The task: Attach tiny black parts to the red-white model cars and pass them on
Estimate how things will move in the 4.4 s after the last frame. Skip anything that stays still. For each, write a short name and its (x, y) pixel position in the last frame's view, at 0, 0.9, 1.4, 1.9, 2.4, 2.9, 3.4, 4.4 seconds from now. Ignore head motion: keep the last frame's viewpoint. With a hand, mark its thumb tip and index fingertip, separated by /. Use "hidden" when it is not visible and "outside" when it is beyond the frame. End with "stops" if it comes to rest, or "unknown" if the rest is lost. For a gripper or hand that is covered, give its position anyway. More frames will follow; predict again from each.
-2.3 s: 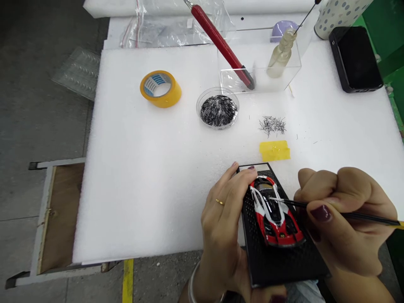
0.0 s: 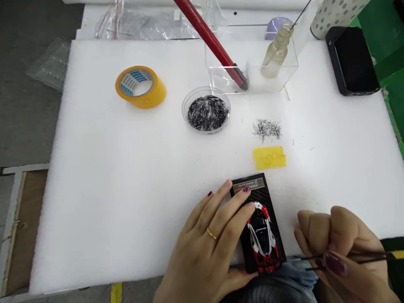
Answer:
red-white model car on black base: (259, 227) (261, 228) (260, 228) (269, 239) (274, 218) (275, 220) (273, 219) (269, 217)
black tweezers with yellow band: (360, 257) (338, 252) (344, 246) (353, 238) (370, 206) (366, 201) hidden (395, 203)
left hand: (261, 249)/(252, 204) (259, 245)/(253, 204) (260, 249)/(252, 204) (285, 302)/(249, 210) unknown
right hand: (332, 241)/(346, 263) (298, 235)/(319, 261) (321, 232)/(338, 254) (368, 254)/(345, 241) (323, 196)/(326, 206) (319, 195)/(322, 205) (330, 204)/(338, 219) (349, 184)/(356, 210)

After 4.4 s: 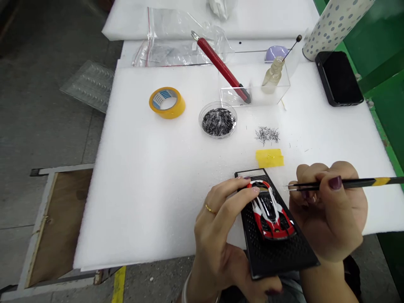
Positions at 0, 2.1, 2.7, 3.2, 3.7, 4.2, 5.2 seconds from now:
red-white model car on black base: (272, 219) outside outside hidden hidden hidden hidden
red-white model car on black base: hidden outside (261, 209) (263, 212) (263, 210) (263, 215) (265, 220)
black tweezers with yellow band: (350, 183) outside (327, 87) outside (353, 214) outside outside
needle applicator with dark ball end: (291, 49) (291, 49) (291, 49) (315, 178) (298, 202) (328, 140) (293, 50)
left hand: outside/(259, 193) (265, 219)/(256, 183) (250, 229)/(261, 191) (261, 235)/(261, 192) (264, 234)/(260, 192) (263, 238)/(260, 192) (259, 245)/(260, 203)
right hand: (323, 173)/(328, 190) outside (302, 63)/(292, 82) (371, 117)/(389, 152) (307, 179)/(322, 202) (401, 106)/(383, 143) unknown

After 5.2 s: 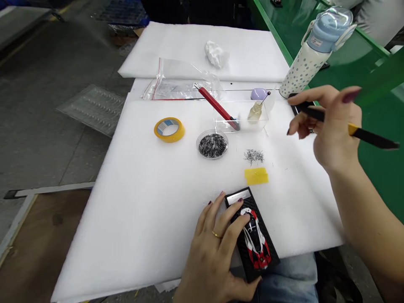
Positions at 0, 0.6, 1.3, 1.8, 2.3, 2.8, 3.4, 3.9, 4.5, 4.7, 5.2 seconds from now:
black tweezers with yellow band: (344, 128) (288, 107) (316, 192) (312, 191) (311, 191) (333, 185) (285, 103) (347, 145) (291, 139) stops
translucent white squeeze bottle: (269, 104) (269, 104) (294, 180) (291, 180) (291, 180) (305, 166) (272, 100) (269, 100) stops
left hand: (248, 261)/(248, 217) (254, 253)/(247, 219) (253, 253)/(248, 220) (255, 251)/(249, 219) (256, 254)/(249, 219) (253, 252)/(249, 219) (257, 260)/(245, 219) (254, 250)/(245, 219) (253, 252)/(246, 219) (256, 252)/(247, 220) (256, 255)/(246, 221)
right hand: (358, 78)/(289, 104) (270, 110)/(276, 103) (281, 177)/(299, 191) (279, 176)/(298, 191) (279, 175)/(298, 191) (297, 174)/(299, 163) (261, 103)/(272, 99) (355, 113)/(299, 129) (264, 150)/(278, 147) (263, 150)/(273, 147) (261, 150)/(274, 146)

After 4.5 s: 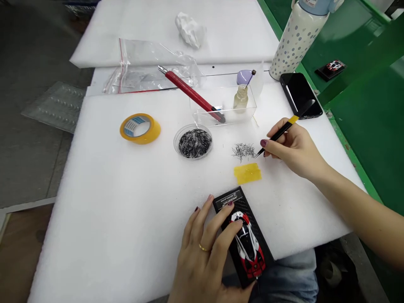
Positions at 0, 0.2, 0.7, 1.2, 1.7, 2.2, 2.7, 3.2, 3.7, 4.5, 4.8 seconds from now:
red-white model car on black base: (245, 237) (245, 237) (245, 238) (243, 235) (246, 238) (246, 232) (247, 239) (248, 244) (241, 247) stops
black tweezers with yellow band: (285, 128) (280, 126) (283, 127) (302, 183) (298, 190) (303, 187) (307, 190) (304, 236) (293, 237) stops
left hand: (249, 258)/(239, 224) (252, 257)/(239, 225) (252, 259)/(239, 226) (274, 300)/(237, 211) outside/(242, 205) (246, 270)/(236, 205) (251, 274)/(233, 211) (226, 244)/(225, 203) outside/(225, 205) (242, 292)/(223, 202) (240, 295)/(225, 205)
right hand: (255, 143)/(270, 139) (254, 143)/(265, 139) (252, 144)/(266, 138) (274, 191)/(281, 190) (268, 199)/(275, 197) (260, 177)/(276, 184) (265, 179)/(282, 184) (276, 231)/(293, 237) (268, 238)/(288, 243) (268, 233)/(290, 245) (267, 237)/(287, 246)

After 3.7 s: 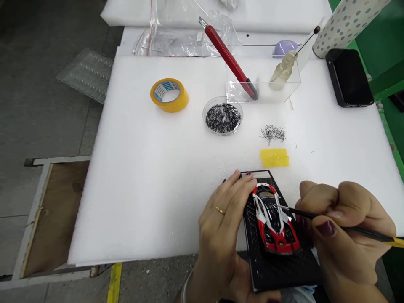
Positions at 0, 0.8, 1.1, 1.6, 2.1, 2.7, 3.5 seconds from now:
red-white model car on black base: (278, 226) (278, 227) (278, 227) (278, 227) (278, 227) (279, 226) (266, 218)
black tweezers with yellow band: (346, 226) (342, 228) (342, 227) (342, 228) (342, 228) (367, 218) (308, 263)
left hand: (280, 287)/(258, 183) (279, 268)/(255, 180) (277, 271)/(256, 183) (270, 253)/(258, 184) (274, 263)/(258, 183) (264, 232)/(258, 184) (262, 275)/(244, 215)
right hand: (310, 222)/(336, 232) (307, 218)/(336, 235) (306, 222)/(333, 235) (303, 221)/(335, 236) (304, 225)/(334, 236) (343, 206)/(353, 210) (258, 237)/(288, 250)

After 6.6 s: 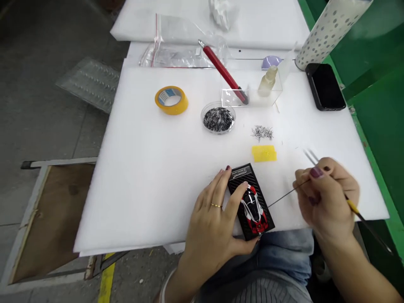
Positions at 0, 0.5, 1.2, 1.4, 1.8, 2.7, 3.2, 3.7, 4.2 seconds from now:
red-white model car on black base: (251, 203) (252, 202) (257, 208) (255, 209) (267, 220) (264, 204) stops
black tweezers with yellow band: (347, 200) (323, 203) (343, 54) (320, 65) (369, 116) (303, 105) (301, 107) (304, 108) (325, 125)
needle applicator with dark ball end: (287, 194) (281, 192) (295, 48) (284, 58) stops
left hand: (254, 225)/(245, 183) (252, 228)/(244, 183) (250, 231)/(246, 186) (248, 231)/(245, 187) (266, 264)/(246, 189) (257, 238)/(250, 186) (258, 235)/(250, 186) (257, 239)/(249, 185) (260, 242)/(250, 186)
right hand: (314, 159)/(325, 183) (292, 174)/(301, 195) (324, 9)/(319, 44) (305, 22)/(307, 42) (350, 90)/(314, 96) (271, 123)/(284, 121) (269, 127)/(282, 124) (273, 130)/(285, 127) (272, 131)/(293, 138)

